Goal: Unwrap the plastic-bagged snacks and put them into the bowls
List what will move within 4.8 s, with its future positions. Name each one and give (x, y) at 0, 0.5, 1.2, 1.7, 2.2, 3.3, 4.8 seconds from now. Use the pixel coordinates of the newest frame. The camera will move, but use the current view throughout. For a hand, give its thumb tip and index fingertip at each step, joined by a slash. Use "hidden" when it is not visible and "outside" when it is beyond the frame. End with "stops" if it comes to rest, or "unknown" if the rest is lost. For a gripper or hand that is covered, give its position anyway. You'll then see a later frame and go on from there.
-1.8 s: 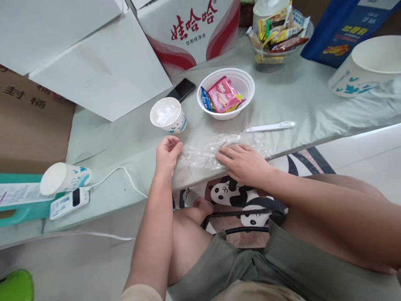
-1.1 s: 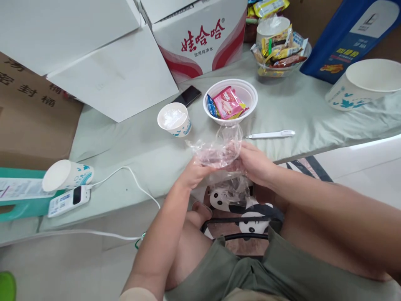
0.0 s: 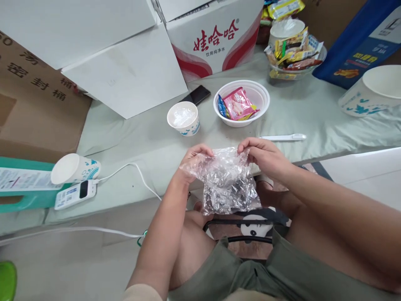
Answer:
clear plastic wrap: (224, 176) (226, 160) (222, 162) (219, 158) (210, 153) (176, 119) (179, 119)
left hand: (213, 157)/(209, 157) (209, 153)/(214, 146) (202, 149)/(203, 153) (217, 159)/(205, 135) (208, 154)/(209, 147) (160, 134)/(160, 139) (133, 149)/(139, 155)
right hand: (244, 153)/(239, 153) (230, 155)/(234, 147) (236, 150)/(233, 150) (228, 167)/(229, 164) (213, 155)/(209, 144) (178, 117)/(175, 117) (187, 167)/(177, 165)

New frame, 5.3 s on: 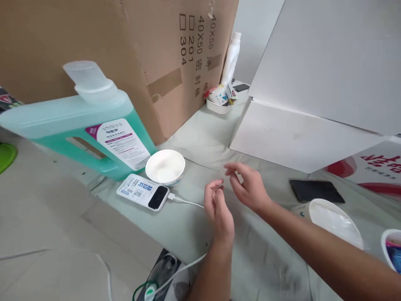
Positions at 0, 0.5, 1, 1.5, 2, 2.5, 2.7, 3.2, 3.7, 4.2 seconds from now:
white tub holding a paper cup and snacks: (219, 100) (218, 102) (217, 102) (202, 121) (209, 136) stops
bunch of snack stick packets: (231, 92) (231, 92) (231, 92) (216, 116) (221, 136) (254, 148) (335, 272) outside outside outside
clear plastic wrap: (231, 92) (231, 92) (231, 92) (216, 116) (221, 136) (255, 148) (337, 274) outside outside outside
left hand: (216, 190)/(221, 186) (228, 194)/(225, 181) (225, 195)/(224, 182) (221, 191)/(219, 182) (225, 201)/(225, 199) (250, 214)/(247, 215) (310, 250)/(302, 229) outside outside/(394, 293) outside
right hand: (233, 176)/(222, 171) (212, 124)/(212, 118) (217, 120)/(217, 115) (209, 141)/(206, 139) (224, 162)/(222, 151) (258, 164)/(252, 147) (330, 272)/(319, 248) outside outside outside

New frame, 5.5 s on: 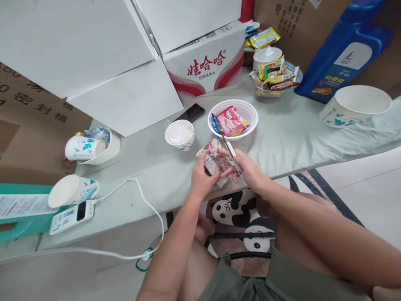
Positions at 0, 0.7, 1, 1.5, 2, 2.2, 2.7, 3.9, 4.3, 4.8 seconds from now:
bunch of snack stick packets: (216, 161) (202, 156) (216, 156) (214, 160) (216, 165) (225, 162) (225, 163) (225, 164) (221, 163) (215, 164)
clear plastic wrap: (216, 161) (202, 156) (217, 156) (216, 162) (220, 166) (230, 161) (228, 163) (233, 165) (225, 172) (215, 173)
white pen-shaped knife: (231, 154) (235, 168) (272, 152) (287, 149) stops
left hand: (217, 169)/(210, 150) (203, 161)/(187, 152) (218, 167)/(204, 154) (207, 165)/(201, 155) (189, 170)/(187, 171) (186, 167)/(182, 169) (200, 162)/(199, 162) (216, 188)/(213, 195) (202, 169)/(199, 173) (197, 154)/(199, 159)
right hand: (230, 155)/(225, 158) (237, 169)/(240, 177) (270, 154)/(268, 154) (232, 159)/(222, 147) (256, 156)/(249, 160) (273, 151)/(263, 152) (245, 159)/(241, 162) (232, 175)/(229, 176) (230, 160)/(225, 157) (219, 175)/(212, 161)

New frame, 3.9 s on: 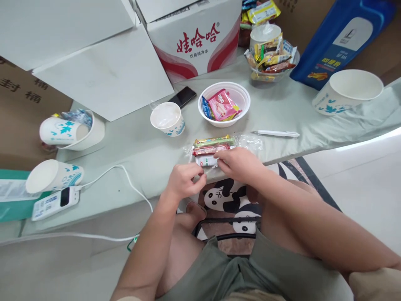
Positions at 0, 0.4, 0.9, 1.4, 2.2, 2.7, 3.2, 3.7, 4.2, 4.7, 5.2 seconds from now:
bunch of snack stick packets: (213, 150) (209, 149) (204, 151) (203, 150) (217, 137) (220, 137) (226, 136) (232, 135) (223, 114) (217, 98) (211, 91)
clear plastic wrap: (221, 150) (213, 158) (204, 159) (203, 163) (202, 151) (207, 156) (194, 154) (179, 159) (185, 153) stops
left hand: (202, 174)/(199, 180) (190, 156)/(186, 159) (185, 140)/(187, 145) (184, 138)/(182, 145) (185, 135)/(188, 137) (193, 138)/(192, 141) (171, 132)/(180, 134) (147, 146)/(151, 147) (160, 143)/(162, 144) (158, 143)/(158, 145) (161, 141)/(162, 143)
right hand: (219, 161)/(217, 162) (217, 146)/(213, 143) (206, 161)/(200, 147) (209, 165)/(200, 137) (207, 146)/(215, 120) (209, 141)/(211, 133) (229, 124)/(212, 131) (238, 124)/(228, 123) unknown

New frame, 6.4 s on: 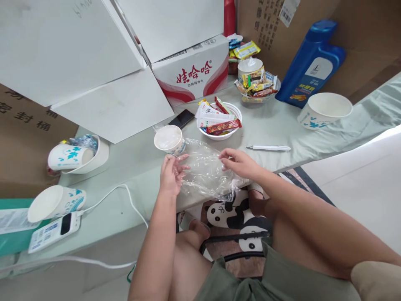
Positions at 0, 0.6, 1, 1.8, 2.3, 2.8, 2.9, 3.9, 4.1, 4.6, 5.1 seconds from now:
clear plastic wrap: (204, 170) (208, 172) (206, 174) (210, 171) (224, 170) (229, 180) (230, 180) (227, 182) (222, 179) (222, 185) (226, 178)
left hand: (176, 154)/(175, 160) (172, 154)/(171, 162) (177, 158)/(173, 165) (220, 184)/(226, 186) (248, 215)/(248, 219) (207, 177)/(208, 174) (214, 188)/(213, 176) (207, 180)/(206, 181) (200, 175)/(196, 175) (204, 187)/(206, 175) (206, 179)/(206, 172)
right hand: (219, 162)/(218, 161) (237, 148)/(237, 155) (235, 152)/(234, 154) (235, 147)/(233, 145) (249, 135)/(242, 135) (242, 140)/(238, 142) (241, 139)/(237, 141) (238, 143)/(235, 145) (238, 143)/(235, 146) (236, 161)/(233, 154) unknown

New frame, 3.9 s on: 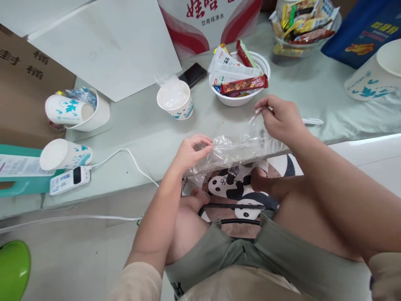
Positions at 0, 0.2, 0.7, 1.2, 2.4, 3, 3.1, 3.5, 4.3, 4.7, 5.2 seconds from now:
clear plastic wrap: (235, 152) (230, 148) (228, 155) (233, 149) (229, 149) (230, 152) (227, 149) (218, 134) (218, 145) (224, 141) (222, 136)
left hand: (212, 147)/(211, 148) (205, 141)/(201, 142) (208, 156)/(212, 143) (211, 148)/(212, 140) (209, 148)/(209, 133) (205, 150)/(205, 129) (216, 147)/(214, 139) (183, 116)/(177, 123) (174, 112)/(169, 118) (190, 125)/(184, 125) (184, 126)/(179, 123)
right hand: (257, 106)/(252, 110) (257, 107)/(252, 111) (250, 129)/(247, 121) unknown

